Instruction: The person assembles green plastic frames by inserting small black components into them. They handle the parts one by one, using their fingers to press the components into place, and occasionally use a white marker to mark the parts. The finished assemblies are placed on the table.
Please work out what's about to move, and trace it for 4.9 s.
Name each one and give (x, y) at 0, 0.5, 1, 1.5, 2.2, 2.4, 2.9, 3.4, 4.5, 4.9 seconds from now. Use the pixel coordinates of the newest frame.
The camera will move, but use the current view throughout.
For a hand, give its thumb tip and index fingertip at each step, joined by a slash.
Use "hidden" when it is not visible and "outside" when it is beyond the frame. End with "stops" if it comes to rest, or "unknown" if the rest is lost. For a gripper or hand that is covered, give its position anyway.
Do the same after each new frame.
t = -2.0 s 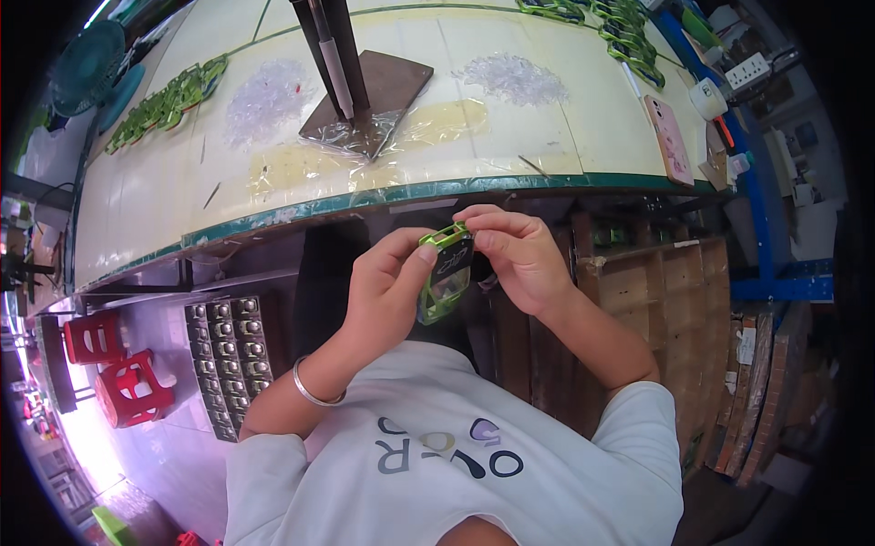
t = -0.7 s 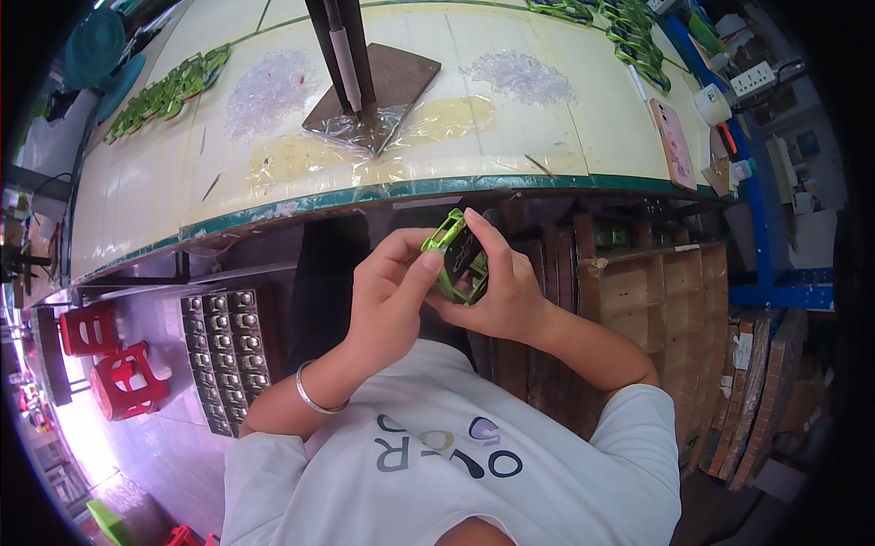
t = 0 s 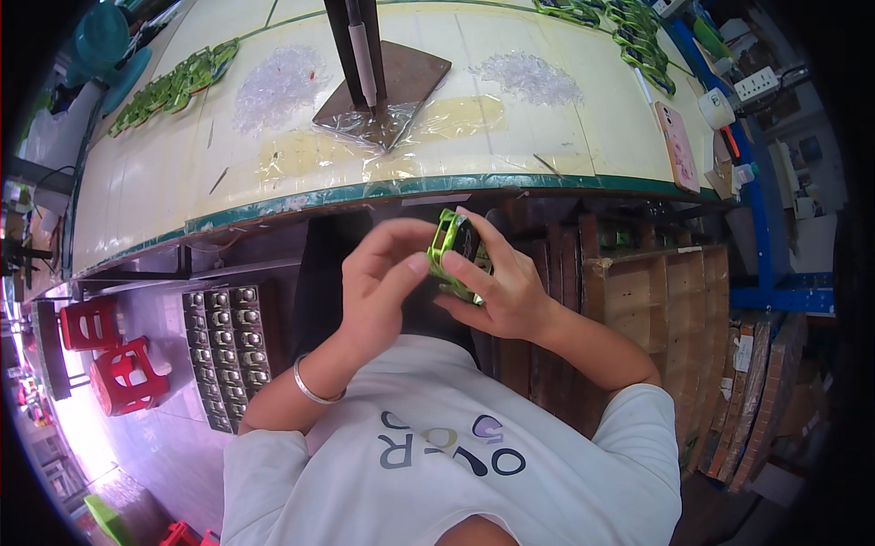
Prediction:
green toy car shell: (459, 255) (461, 248) (412, 169) (402, 163) (416, 160) (409, 169) (414, 143) (428, 143) (425, 142) (418, 146)
left hand: (418, 257)/(432, 224) (400, 245)/(427, 188) (391, 195)/(387, 121) (379, 177)/(390, 121) (395, 159)/(387, 121) (398, 193)/(371, 126) (405, 264)/(355, 129) unknown
right hand: (443, 299)/(441, 258) (499, 209)/(439, 184) (463, 118)/(383, 123) (474, 109)/(382, 117) (487, 109)/(401, 127) (469, 118)/(392, 140) (463, 103)/(393, 132) (462, 100)/(389, 128) (465, 102)/(389, 133) (467, 112)/(398, 142)

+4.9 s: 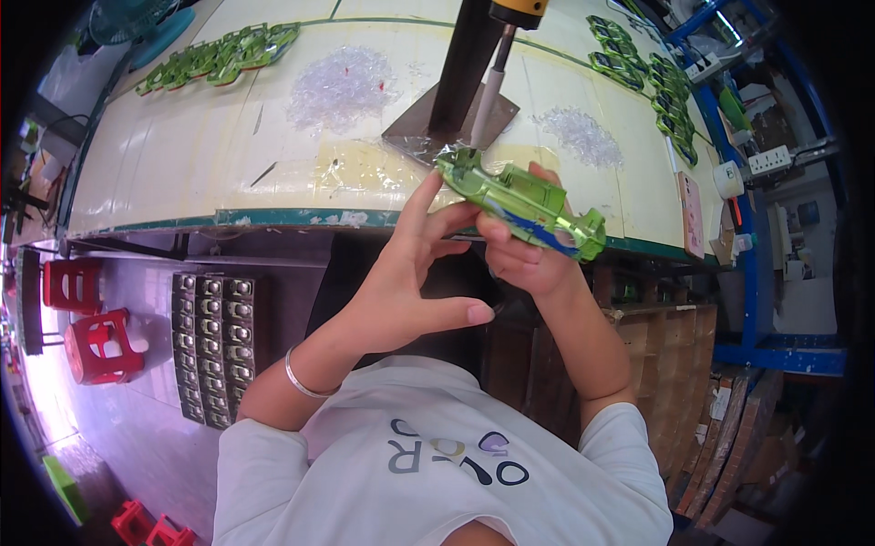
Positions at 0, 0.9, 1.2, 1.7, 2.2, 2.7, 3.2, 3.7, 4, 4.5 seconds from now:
green toy car shell: (521, 202) (627, 112) (609, 78) (618, 72) stops
green toy car shell: hidden (275, 44) (275, 44) (275, 44) (272, 46) (311, 82) (511, 300) (497, 290) (495, 287) (501, 294)
left hand: (486, 312)/(445, 176) (674, 536)/outside (683, 503)/(669, 516) (651, 514)/(640, 517) (286, 61)/(276, 50) (302, 151)/(296, 139) (289, 126)/(299, 107) (273, 111)/(268, 115) (274, 111)/(271, 110) (369, 208)/(371, 197)
right hand: (539, 166)/(480, 184) (633, 129)/(637, 106) (621, 96)/(618, 75) (635, 116)/(634, 99) (605, 281)/(603, 272) (477, 331)/(465, 288) (541, 292)/(498, 262) (523, 287)/(498, 261) (519, 286)/(492, 266) (530, 298)/(503, 258)

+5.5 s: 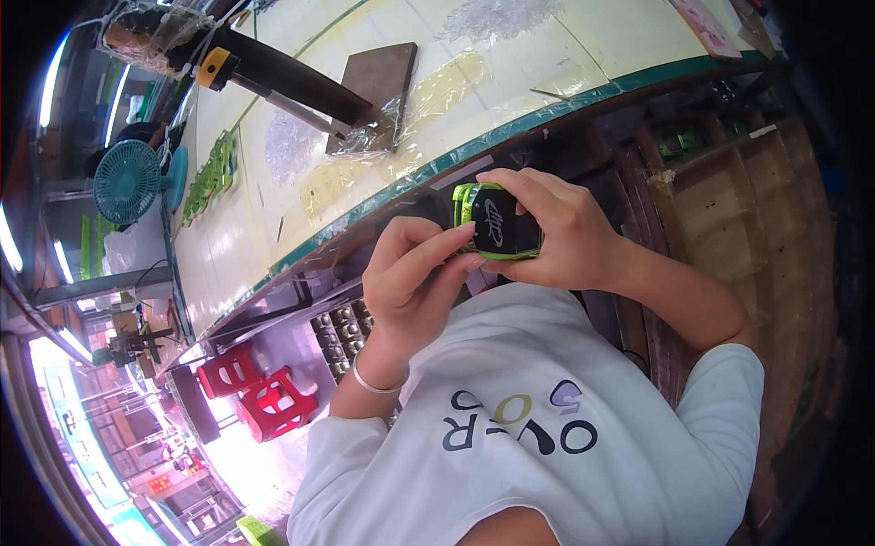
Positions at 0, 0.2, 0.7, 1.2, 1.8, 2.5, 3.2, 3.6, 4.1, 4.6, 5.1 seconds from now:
green toy car shell: (498, 221) (495, 228) (494, 218) (498, 215) (497, 211) (493, 199) (486, 214) (484, 212) (486, 220) stops
left hand: (477, 259)/(469, 226) (471, 266)/(468, 235) (475, 249)/(471, 217) (467, 247)/(458, 220) (455, 252)/(458, 206) (474, 231)/(464, 192) (462, 224)/(492, 211) (463, 224)/(480, 202) (462, 254)/(454, 231) (456, 253)/(450, 232) (455, 255)/(456, 235)
right hand: (495, 256)/(488, 177) (492, 256)/(486, 183) (492, 258)/(485, 184) (498, 252)/(494, 177) (499, 253)/(492, 186) (496, 237)/(499, 172) (504, 242)/(492, 176) (500, 246)/(490, 179) (500, 250)/(490, 183) (507, 256)/(487, 180) (510, 247)/(489, 183)

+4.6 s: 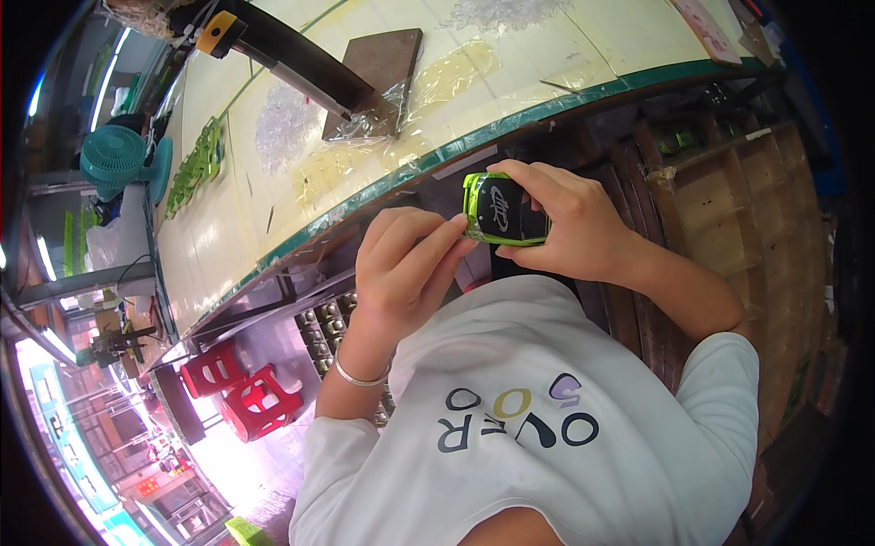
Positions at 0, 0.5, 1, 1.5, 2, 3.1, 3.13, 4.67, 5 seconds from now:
green toy car shell: (506, 210) (504, 212) (503, 212) (503, 204) (501, 214) (506, 215) (509, 213) (447, 277) (480, 260)
white-handled pointed tool: hidden hidden hidden hidden hidden hidden hidden outside (581, 147)
left hand: (465, 243)/(462, 221) (463, 246)/(468, 225) (476, 244)/(472, 213) (474, 218)/(468, 181) (469, 223)/(495, 204) (434, 238)/(425, 221) (408, 225)/(398, 212) (462, 278)/(466, 263) (492, 285)/(488, 255)
right hand: (514, 248)/(498, 169) (517, 239)/(500, 173) (504, 245)/(499, 185) (507, 236)/(503, 172) (509, 238)/(505, 178) (516, 253)/(497, 178) (516, 253)/(498, 177) outside (599, 162)/(552, 120)

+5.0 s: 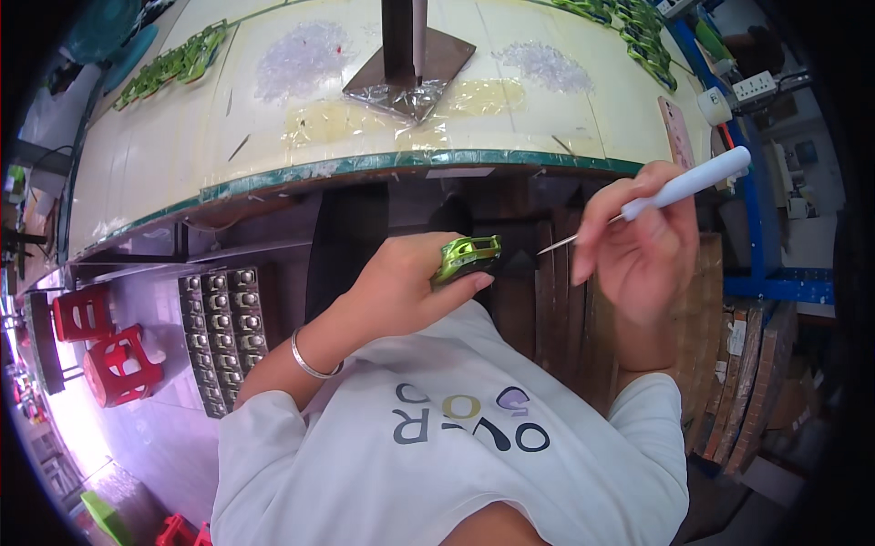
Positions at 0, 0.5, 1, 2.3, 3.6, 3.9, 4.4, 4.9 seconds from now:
green toy car shell: (466, 258) (450, 268) (434, 341) (455, 214) (484, 230) stops
white-handled pointed tool: (670, 191) (564, 203) (550, 222) (634, 80) stops
left hand: (472, 282)/(474, 256) (463, 293)/(457, 275) (465, 352)/(457, 345) (466, 245)/(462, 207) (421, 245)/(444, 226) (425, 248)/(464, 224) (426, 240)/(458, 212) (463, 254)/(467, 218)
right hand: (647, 205)/(632, 170) (530, 230)/(520, 201) (517, 266)/(517, 243) (448, 274)/(468, 185) (482, 278)/(503, 194) stops

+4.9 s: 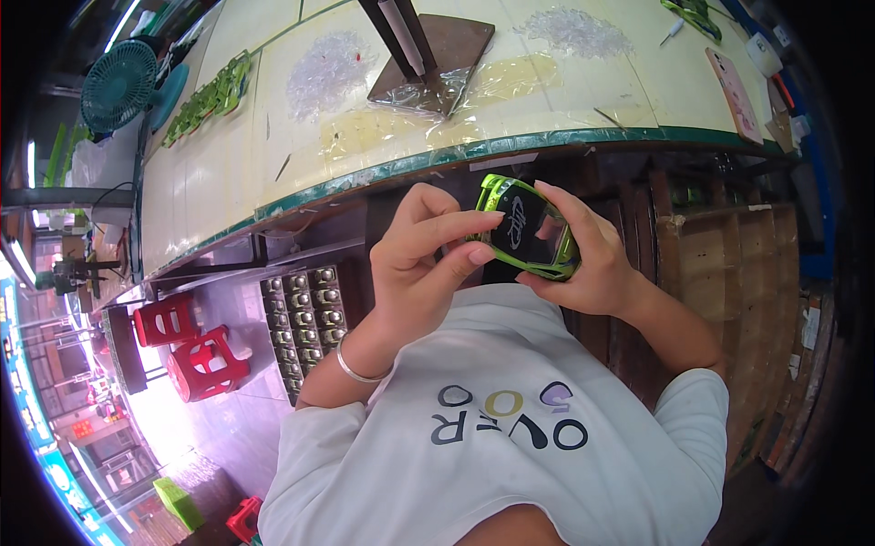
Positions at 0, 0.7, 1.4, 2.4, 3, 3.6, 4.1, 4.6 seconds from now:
green toy car shell: (528, 228) (533, 218) (511, 235) (460, 282) (469, 281) (481, 271) (484, 276) (480, 291)
left hand: (491, 256)/(489, 219) (500, 235)/(498, 192) (470, 248)/(494, 216) (415, 238)/(441, 235) (426, 239)/(453, 238) (459, 244)/(486, 246) (469, 258)/(492, 253) (470, 263)/(494, 262)
right hand: (530, 272)/(539, 186) (540, 262)/(544, 176) (532, 269)/(527, 195) (633, 50)/(634, 52) (648, 51)/(641, 52) (526, 235)/(526, 232) (523, 236)/(510, 228) (522, 255)/(505, 248)

